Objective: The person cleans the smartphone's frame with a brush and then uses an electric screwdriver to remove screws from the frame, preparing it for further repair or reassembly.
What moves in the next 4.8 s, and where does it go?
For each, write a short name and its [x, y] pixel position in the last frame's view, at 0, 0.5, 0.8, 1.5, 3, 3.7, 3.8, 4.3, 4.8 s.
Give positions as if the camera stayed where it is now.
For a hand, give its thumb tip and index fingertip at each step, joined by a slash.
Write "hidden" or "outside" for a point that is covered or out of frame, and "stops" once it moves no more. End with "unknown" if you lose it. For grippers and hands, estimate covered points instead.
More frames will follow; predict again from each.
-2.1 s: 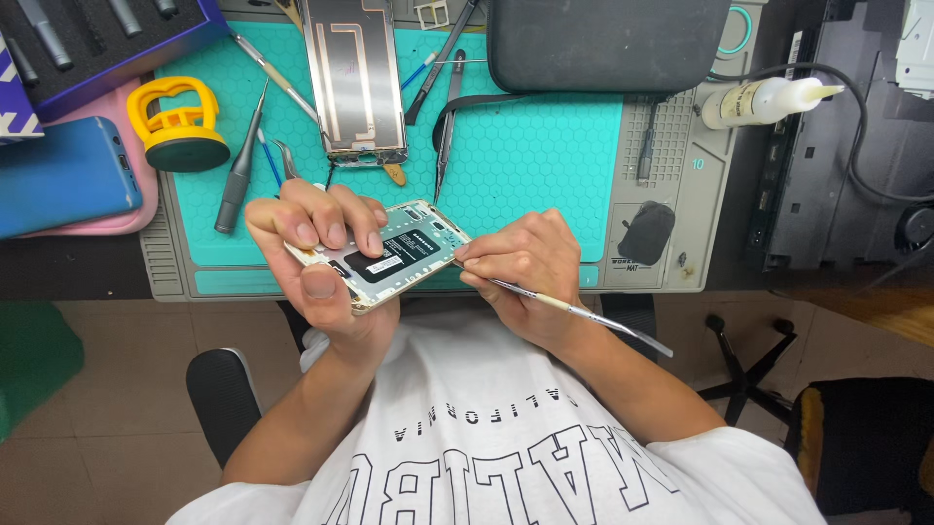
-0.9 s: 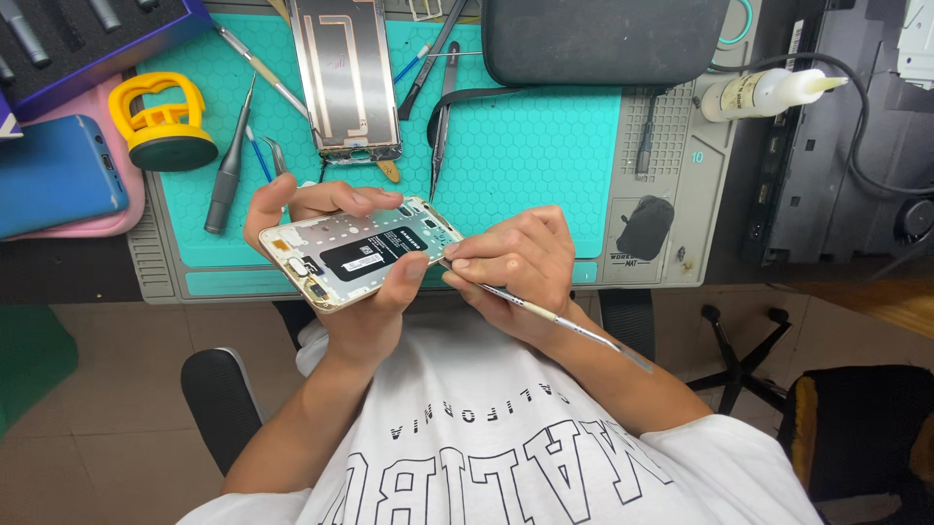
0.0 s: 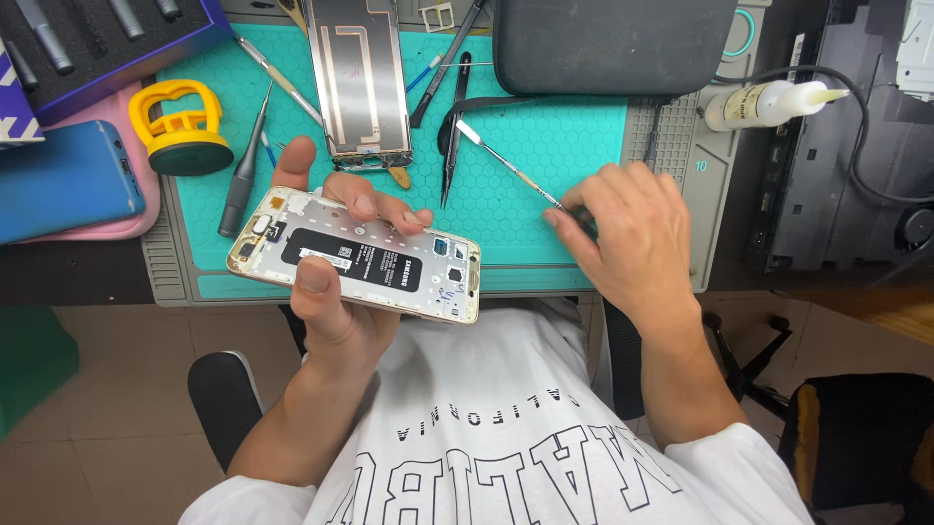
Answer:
opened Samsung smartphone frame: [355, 260] [368, 273] [368, 278] [403, 304] [424, 291] [420, 280] [430, 280] [458, 253] [428, 250]
left hand: [317, 263]/[307, 152] [324, 287]/[317, 147] [329, 324]/[285, 133] [379, 393]/[309, 175] [336, 431]/[306, 244] [463, 409]/[429, 255] [471, 413]/[446, 259] [510, 361]/[448, 206] [430, 348]/[443, 212]
right hand: [550, 209]/[577, 215] [463, 372]/[500, 253] [471, 368]/[531, 267] [510, 360]/[579, 265] [532, 324]/[585, 234] [463, 304]/[490, 272] [451, 298]/[479, 287] [480, 295]/[477, 257] [441, 296]/[443, 275]

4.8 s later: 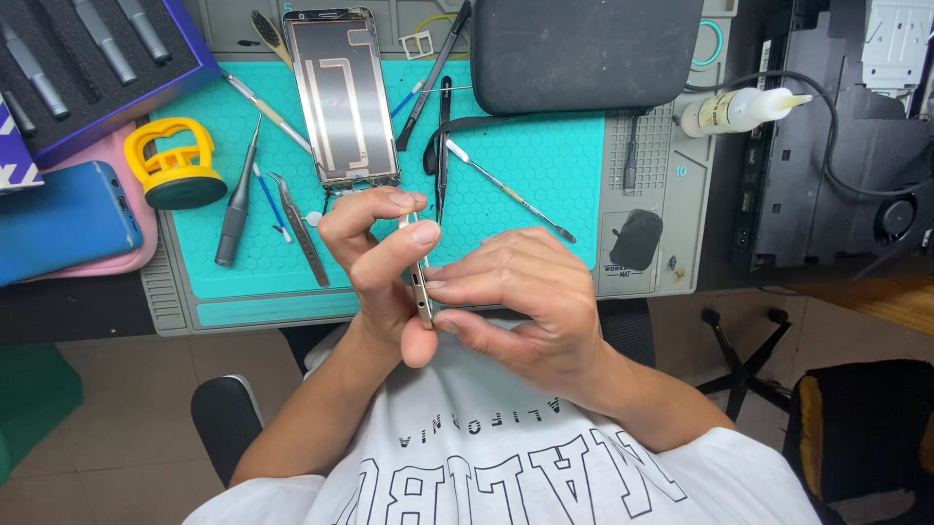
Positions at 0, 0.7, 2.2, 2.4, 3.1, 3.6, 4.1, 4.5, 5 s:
opened Samsung smartphone frame: [417, 273] [453, 275] [481, 282] [483, 285] [490, 281] [480, 278] [477, 275] [482, 277] [464, 283]
left hand: [424, 367]/[430, 235] [482, 370]/[445, 225] [500, 368]/[480, 240] [503, 370]/[483, 243] [503, 365]/[493, 233] [489, 366]/[478, 231] [495, 360]/[473, 228] [496, 362]/[480, 229] [368, 228]/[486, 205]
right hand: [432, 316]/[433, 296] [481, 312]/[476, 305] [503, 326]/[514, 281] [506, 331]/[518, 278] [507, 333]/[514, 246] [498, 328]/[502, 244] [496, 326]/[511, 251] [508, 311]/[526, 257] [513, 244]/[544, 221]

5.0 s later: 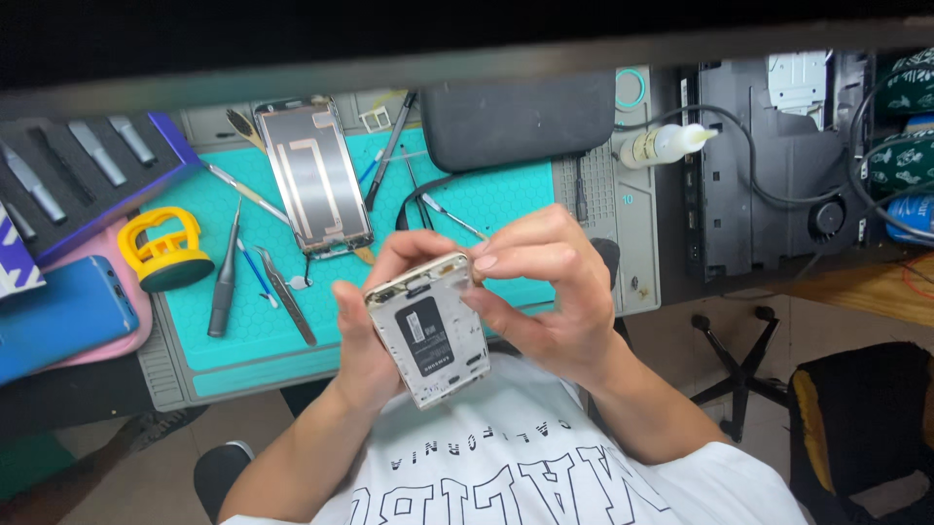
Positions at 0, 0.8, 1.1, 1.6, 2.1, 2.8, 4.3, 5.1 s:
opened Samsung smartphone frame: [429, 330] [455, 428] [458, 429] [457, 440] [460, 436] [446, 409] [376, 309] [348, 303]
left hand: [338, 293]/[445, 257] [414, 395]/[475, 329] [420, 395]/[475, 328] [419, 397]/[468, 337] [427, 384]/[468, 339] [373, 349]/[454, 326] [249, 266]/[342, 209] [219, 268]/[305, 210]
right hand: [468, 290]/[490, 269] [469, 388]/[475, 395] [468, 386]/[480, 404] [466, 376]/[474, 397] [461, 364]/[471, 380] [481, 352]/[489, 324] [455, 397]/[448, 392] [493, 287]/[497, 289]

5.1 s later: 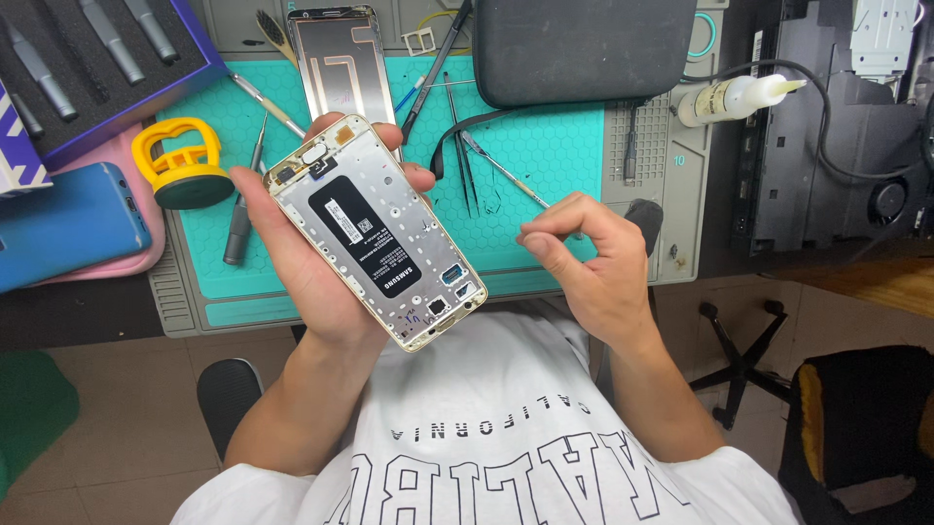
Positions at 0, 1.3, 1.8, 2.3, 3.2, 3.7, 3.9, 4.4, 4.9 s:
opened Samsung smartphone frame: [376, 233] [564, 260] [540, 271] [555, 336] outside outside outside outside outside
left hand: [241, 178]/[338, 122] [577, 282]/[604, 233] [521, 248]/[551, 247] [567, 336]/[585, 331] outside outside outside unknown
right hand: [529, 234]/[532, 238] [667, 264]/[622, 282] [723, 324]/[649, 358] [626, 369]/[599, 392] [708, 475]/[701, 486] outside outside [780, 485]/[775, 508] outside

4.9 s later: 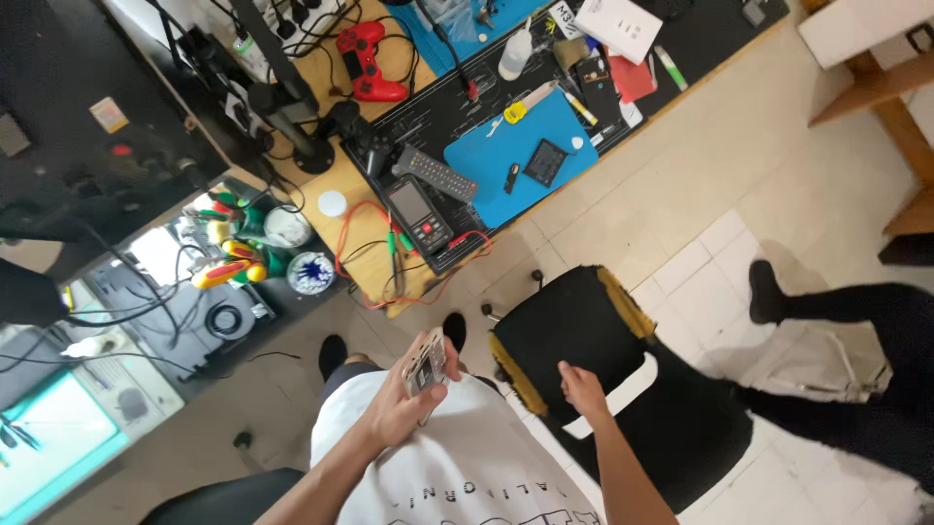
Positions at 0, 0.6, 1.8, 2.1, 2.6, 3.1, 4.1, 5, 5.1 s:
opened Samsung smartphone frame: [425, 365] [468, 325] outside outside outside outside outside outside outside
left hand: [445, 382]/[453, 364] [495, 335]/[488, 323] outside outside outside outside outside outside outside
right hand: [560, 361]/[562, 387] [541, 345]/[550, 364] [357, 382]/[378, 391] [287, 389]/[307, 392] [281, 388]/[285, 390] [221, 424]/[246, 423] [207, 444]/[228, 441] outside outside

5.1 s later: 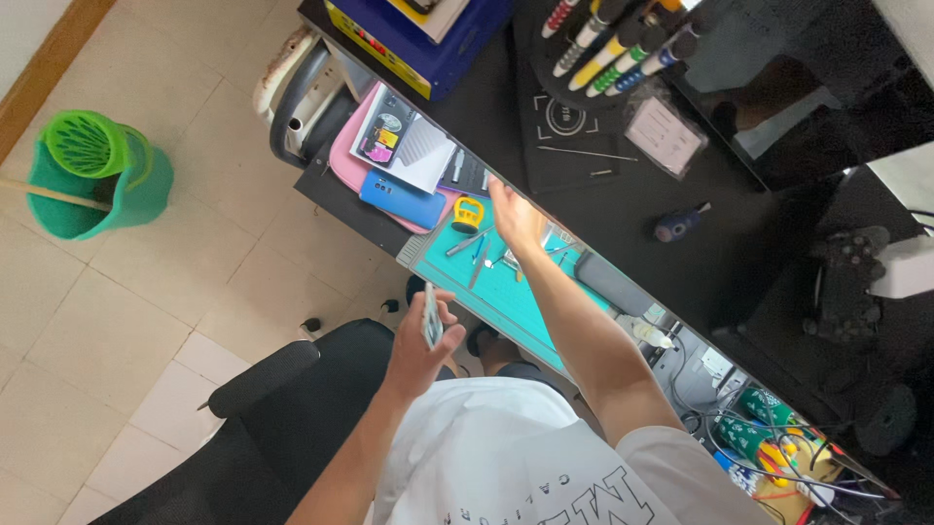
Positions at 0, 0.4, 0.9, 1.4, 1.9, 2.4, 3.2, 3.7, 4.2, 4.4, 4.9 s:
opened Samsung smartphone frame: [432, 316] [374, 285] [405, 281] [420, 287] [427, 290] [443, 298] [590, 393] [679, 524] outside outside outside
white and purple striped box lid: [401, 141] [403, 136] [480, 171] [470, 162] [446, 150] [446, 150] [446, 150] hidden hidden hidden hidden
left hand: [462, 329]/[451, 303] [400, 287]/[391, 263] [434, 288]/[424, 267] [445, 295]/[434, 266] [454, 302]/[441, 271] [469, 315]/[460, 282] [607, 423]/[609, 390] outside/[693, 518] outside outside outside
right hand: [491, 187]/[497, 200] [438, 171]/[455, 165] [528, 199]/[521, 213] [518, 193]/[511, 201] [491, 178]/[496, 187] [489, 197]/[500, 190] [583, 441]/[577, 432] outside/[652, 520] outside outside outside

